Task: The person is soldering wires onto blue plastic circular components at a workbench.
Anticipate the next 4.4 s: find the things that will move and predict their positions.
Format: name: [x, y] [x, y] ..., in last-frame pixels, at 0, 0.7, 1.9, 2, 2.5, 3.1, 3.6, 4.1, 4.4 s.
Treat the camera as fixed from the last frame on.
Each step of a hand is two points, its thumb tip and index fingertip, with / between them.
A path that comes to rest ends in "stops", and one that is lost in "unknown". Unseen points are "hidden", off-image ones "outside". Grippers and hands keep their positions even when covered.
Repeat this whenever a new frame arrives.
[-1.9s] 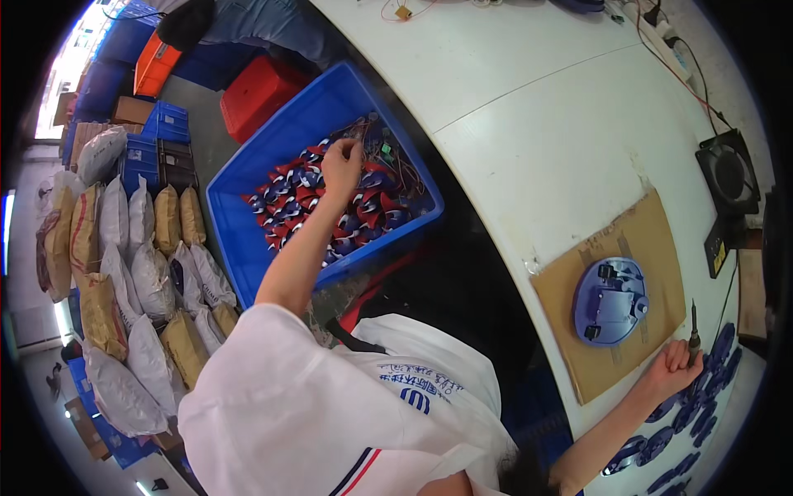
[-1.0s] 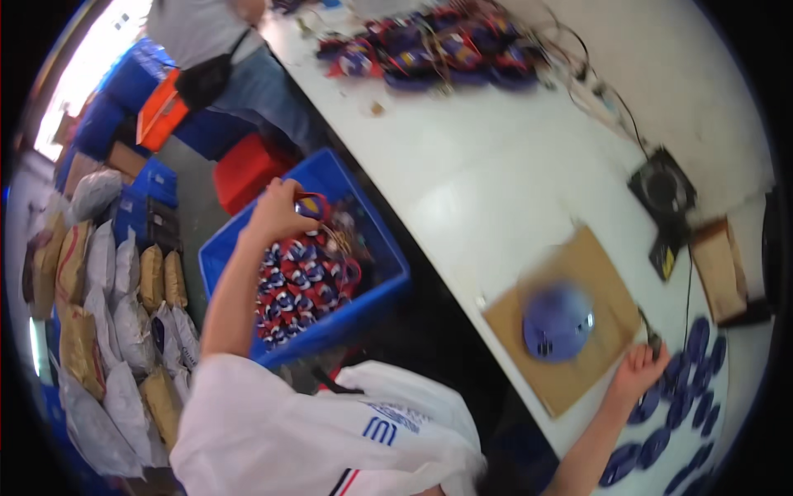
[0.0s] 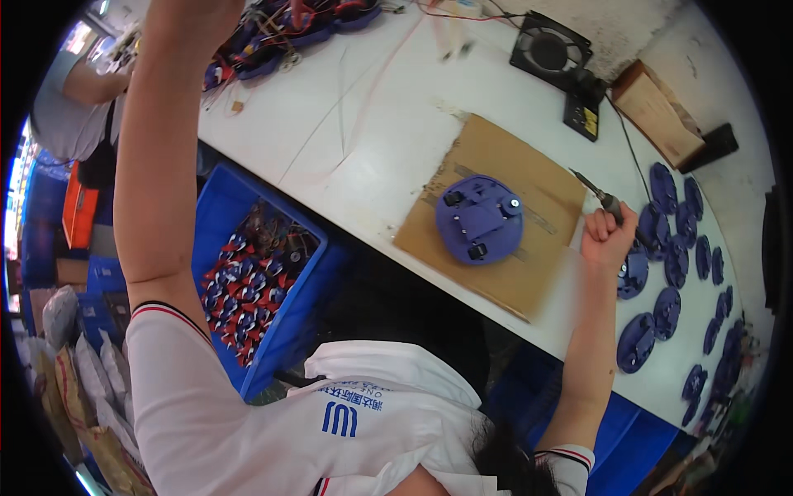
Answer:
soldering iron: [610, 203] [608, 205] [601, 209] [603, 209] [581, 223] [555, 213] [560, 243] [554, 245] [552, 245]
red and purple toy figure with wires: [223, 128] [316, 86] stops
left hand: outside [409, 100]/[393, 49] [499, 138]/[489, 131] [499, 139]/[489, 131] [451, 180]/[456, 166] [453, 245]/[453, 243] [455, 253]/[454, 257] stops
right hand: [623, 199]/[618, 214] [621, 201]/[610, 203] [616, 206]/[604, 202] [619, 206]/[606, 202] [603, 214]/[585, 218] [573, 207]/[560, 208] [582, 235]/[568, 239] [576, 234]/[563, 238] [574, 234]/[561, 238]

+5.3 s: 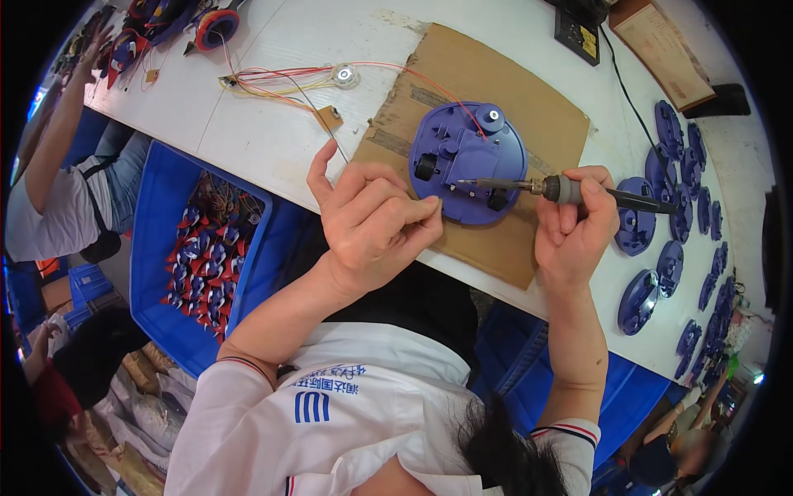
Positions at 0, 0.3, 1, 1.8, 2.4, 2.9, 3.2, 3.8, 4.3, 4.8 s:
soldering iron: [561, 190] [575, 181] [582, 177] [593, 156] stops
blue round plastic base: [467, 162] [467, 162] [475, 161] [490, 140] stops
left hand: [427, 201]/[425, 211] [426, 197]/[424, 207] [448, 217]/[433, 143] [434, 114]/[460, 104] [441, 118]/[447, 112] [482, 126]/[481, 115] [488, 134]/[489, 140] stops
right hand: [590, 179]/[571, 184] [605, 174]/[586, 178] [605, 171]/[591, 176] [616, 151]/[598, 149] [611, 153]/[595, 154] stops

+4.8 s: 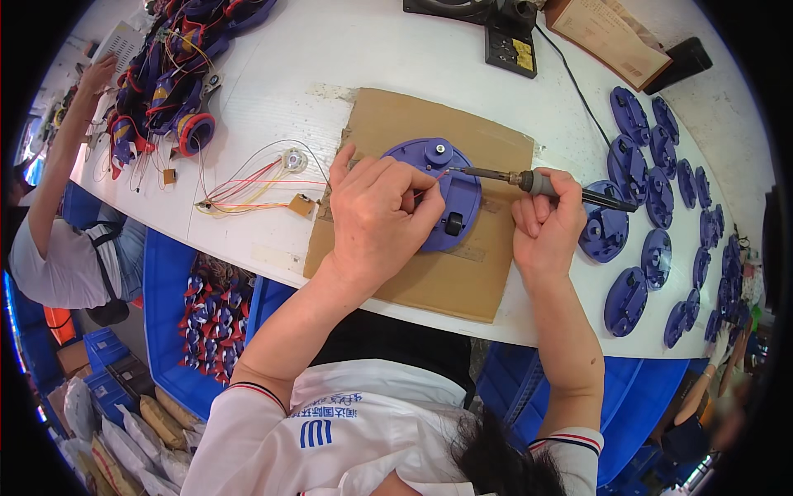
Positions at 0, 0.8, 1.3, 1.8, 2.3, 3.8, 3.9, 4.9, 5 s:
soldering iron: [537, 182] [540, 181] [539, 182] [550, 179] [574, 175] [566, 178] [568, 178] [619, 151] [593, 150]
blue round plastic base: [430, 195] [430, 195] [430, 195] [430, 195] [326, 136] [250, 47] stops
blue round plastic base: [603, 223] [603, 223] [603, 223] [603, 223] [603, 223] [603, 223] [603, 223] [445, 216] [407, 197]
left hand: [427, 186]/[423, 199] [424, 184]/[424, 189] [425, 184]/[422, 187] [431, 193]/[428, 177] [302, 137]/[294, 99] [287, 71]/[257, 25] [288, 86]/[268, 36] [384, 225]/[461, 167] [355, 209]/[389, 122]
right hand: [558, 171]/[540, 177] [560, 170]/[541, 172] [561, 171]/[541, 173] [572, 169]/[551, 168] [593, 169]/[581, 169] [581, 168]/[567, 169] [581, 167]/[568, 169] [638, 149]/[626, 151] [613, 143]/[599, 146]

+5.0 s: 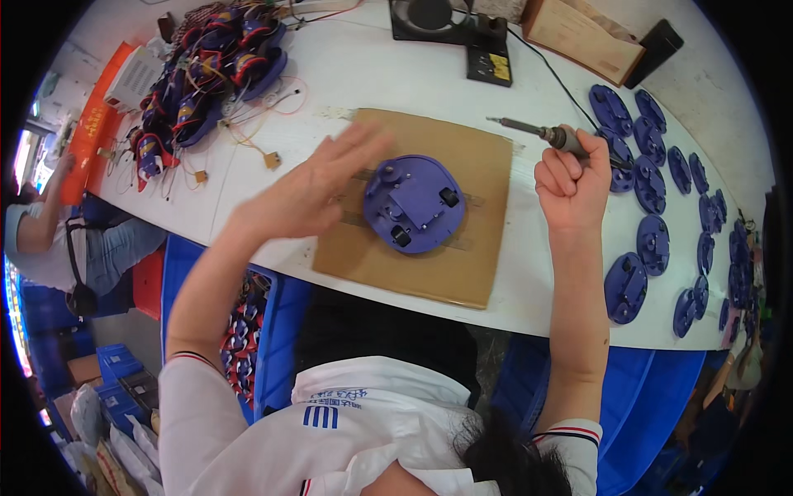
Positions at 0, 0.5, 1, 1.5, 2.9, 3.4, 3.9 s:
soldering iron: [564, 139] [543, 159] [562, 151] [558, 159] [529, 158] [529, 157] [532, 151]
red and purple toy figure with wires: hidden hidden hidden [286, 287] [86, 248] [87, 261] [159, 335]
left hand: [357, 211]/[382, 134] [374, 233]/[352, 145] [225, 293]/[224, 293] [288, 268]/[278, 272] [108, 253]/[107, 244] [91, 260]/[89, 244] [169, 326]/[167, 314]
right hand: [582, 130]/[568, 135] [553, 150]/[553, 170] [573, 144]/[572, 164] [576, 151]/[567, 166] [543, 147]/[530, 150] [541, 147]/[529, 151] [547, 142]/[543, 156]

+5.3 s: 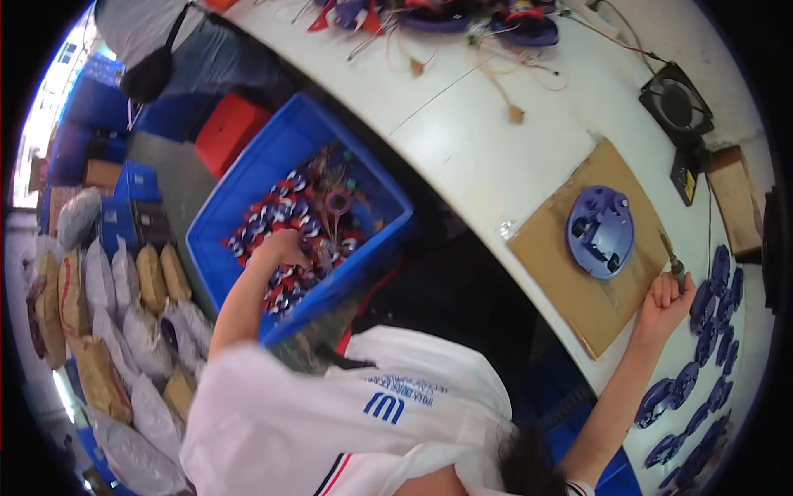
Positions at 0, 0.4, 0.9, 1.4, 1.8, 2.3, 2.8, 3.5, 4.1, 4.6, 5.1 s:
soldering iron: [678, 268] [675, 267] [677, 262] [675, 275] [674, 269] [670, 270] [668, 266] [658, 266] stops
red and purple toy figure with wires: [295, 250] [289, 217] [227, 149] outside [441, 33] [425, 40] stops
left hand: [305, 254]/[294, 231] [290, 225]/[281, 201] [245, 163]/[228, 137] outside [420, 46]/[464, 20] [502, 152]/[499, 137] [610, 231]/[610, 181] [606, 211]/[615, 207] [593, 223]/[599, 222] stops
right hand: [690, 272]/[681, 284] [686, 271]/[678, 284] [687, 264]/[680, 282] [685, 266]/[677, 279] [685, 267]/[677, 273] [685, 272]/[676, 266] [685, 266]/[674, 262] [675, 267]/[665, 264] stops

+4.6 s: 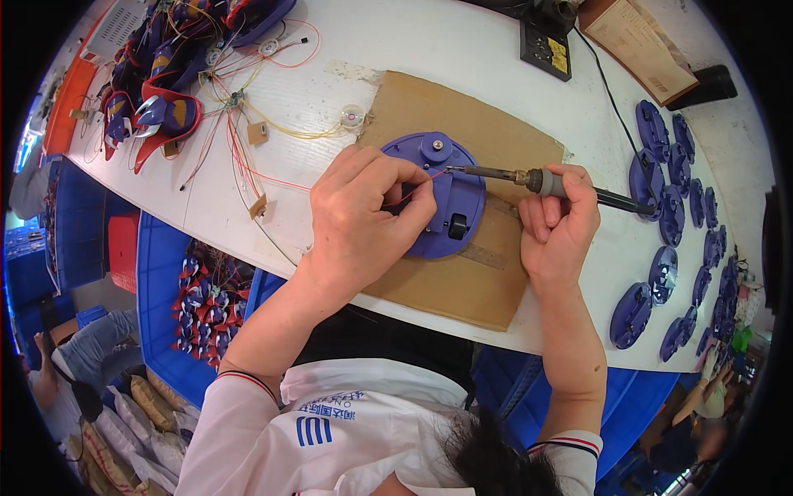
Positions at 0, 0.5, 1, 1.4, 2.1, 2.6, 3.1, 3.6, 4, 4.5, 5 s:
soldering iron: [543, 182] [549, 184] [550, 182] [565, 176] [541, 209] [526, 212] [517, 210] [520, 212] [528, 209] [527, 211] [585, 195]
left hand: [413, 186]/[412, 186] [413, 184]/[412, 185] [417, 183]/[417, 176] [311, 285]/[321, 274] [372, 256]/[365, 245] [380, 257]/[378, 255] [386, 247]/[380, 253] [387, 243]/[382, 249] [384, 239]/[384, 249] [384, 240]/[382, 247] [414, 253]/[404, 179]
right hand: [572, 171]/[553, 176] [580, 172]/[555, 172] [578, 173]/[559, 175] [591, 168]/[568, 164] [572, 196]/[552, 201] [555, 196]/[538, 204] [545, 195]/[528, 201] [550, 197]/[532, 202] [558, 197]/[540, 202] [556, 196]/[538, 203] [612, 188]/[588, 186]

